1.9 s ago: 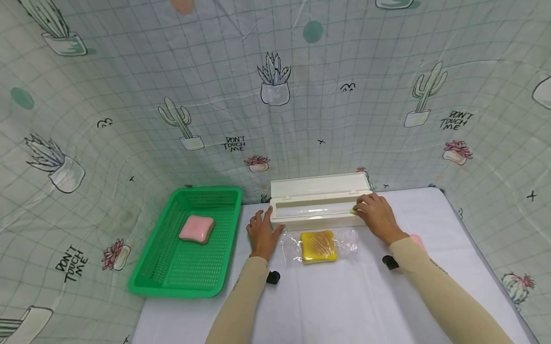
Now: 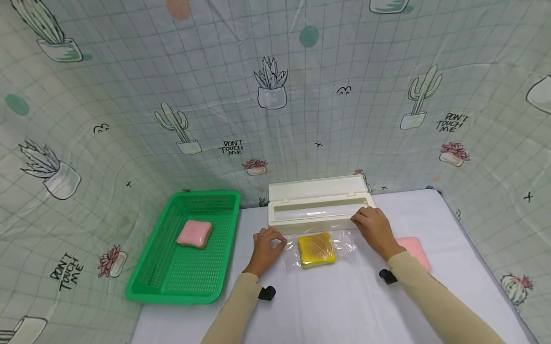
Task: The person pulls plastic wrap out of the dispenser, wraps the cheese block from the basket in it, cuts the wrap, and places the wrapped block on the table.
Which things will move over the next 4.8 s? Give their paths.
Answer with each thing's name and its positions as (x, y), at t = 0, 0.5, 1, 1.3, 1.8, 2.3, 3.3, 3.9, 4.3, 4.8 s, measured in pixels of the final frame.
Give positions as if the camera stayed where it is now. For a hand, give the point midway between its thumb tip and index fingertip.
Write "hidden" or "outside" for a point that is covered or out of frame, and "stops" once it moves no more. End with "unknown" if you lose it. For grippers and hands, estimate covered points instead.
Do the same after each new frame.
left hand: (289, 241) (285, 250) (284, 253) (282, 244) (315, 254) (309, 254) (315, 272) (318, 277) (313, 265) (310, 255)
right hand: (354, 220) (359, 239) (357, 244) (357, 239) (323, 252) (321, 258) (337, 263) (332, 267) (327, 268) (322, 255)

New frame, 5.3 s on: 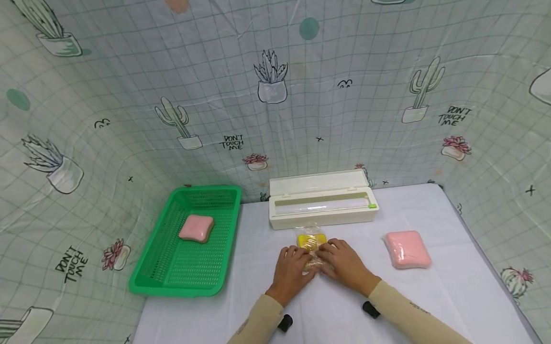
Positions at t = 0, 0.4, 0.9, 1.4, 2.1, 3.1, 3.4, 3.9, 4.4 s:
yellow cheese block in plastic wrap: (312, 250) (313, 252) (315, 261) stops
left hand: (315, 260) (313, 261) (313, 270) (302, 240) (308, 242) (312, 254) (314, 259) (321, 272) (319, 270)
right hand: (319, 257) (320, 260) (320, 269) (322, 234) (323, 242) (324, 257) (322, 260) (330, 250) (330, 250)

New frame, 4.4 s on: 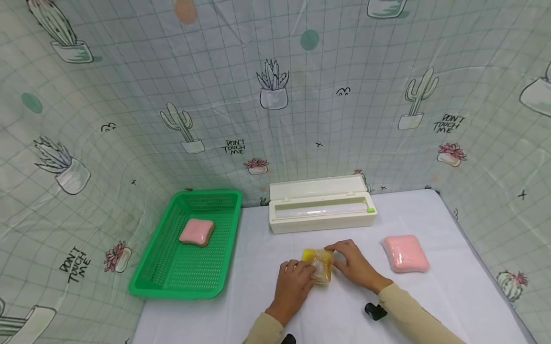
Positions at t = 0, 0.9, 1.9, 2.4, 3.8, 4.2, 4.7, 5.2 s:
yellow cheese block in plastic wrap: (318, 267) (316, 269) (340, 273) (390, 291) (424, 297) (419, 299) stops
left hand: (318, 273) (300, 257) (334, 275) (381, 293) (410, 298) (367, 273) (304, 227) (287, 216)
right hand: (329, 254) (326, 255) (349, 270) (398, 290) (429, 294) (403, 267) (361, 231) (355, 214)

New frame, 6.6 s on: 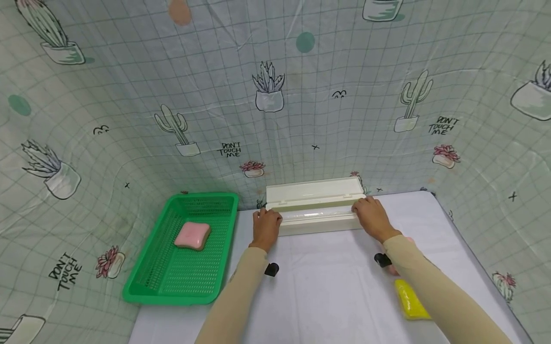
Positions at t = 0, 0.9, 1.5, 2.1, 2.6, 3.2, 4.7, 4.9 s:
clear plastic wrap sheet: (316, 214) (317, 213) (318, 211) (317, 207) (318, 203) (317, 197) (317, 182) (318, 179)
left hand: (284, 218) (283, 214) (281, 210) (277, 208) (274, 199) (270, 186) (260, 157) (259, 152)
right hand: (356, 209) (357, 205) (358, 200) (361, 196) (363, 189) (365, 176) (372, 142) (374, 136)

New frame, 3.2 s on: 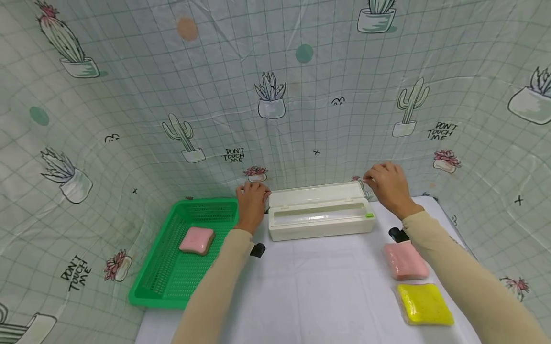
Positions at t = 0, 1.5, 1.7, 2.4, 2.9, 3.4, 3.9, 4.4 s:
clear plastic wrap sheet: (319, 202) (318, 186) (318, 183) (318, 175) (319, 170) (320, 177) (326, 206) (328, 254)
left hand: (272, 191) (263, 162) (261, 157) (257, 143) (255, 135) (257, 144) (263, 205) (276, 286)
right hand: (366, 180) (371, 147) (373, 141) (376, 125) (379, 116) (386, 126) (395, 189) (392, 280)

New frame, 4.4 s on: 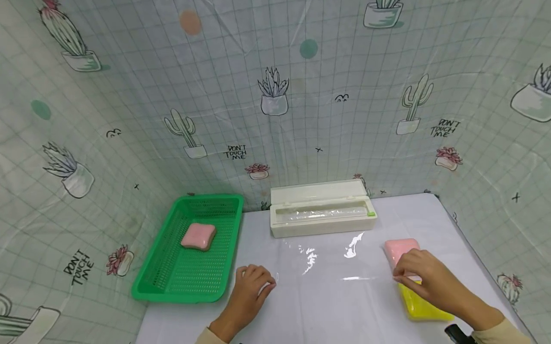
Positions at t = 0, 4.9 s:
clear plastic wrap sheet: (330, 251) (332, 281)
left hand: (277, 283) (209, 233)

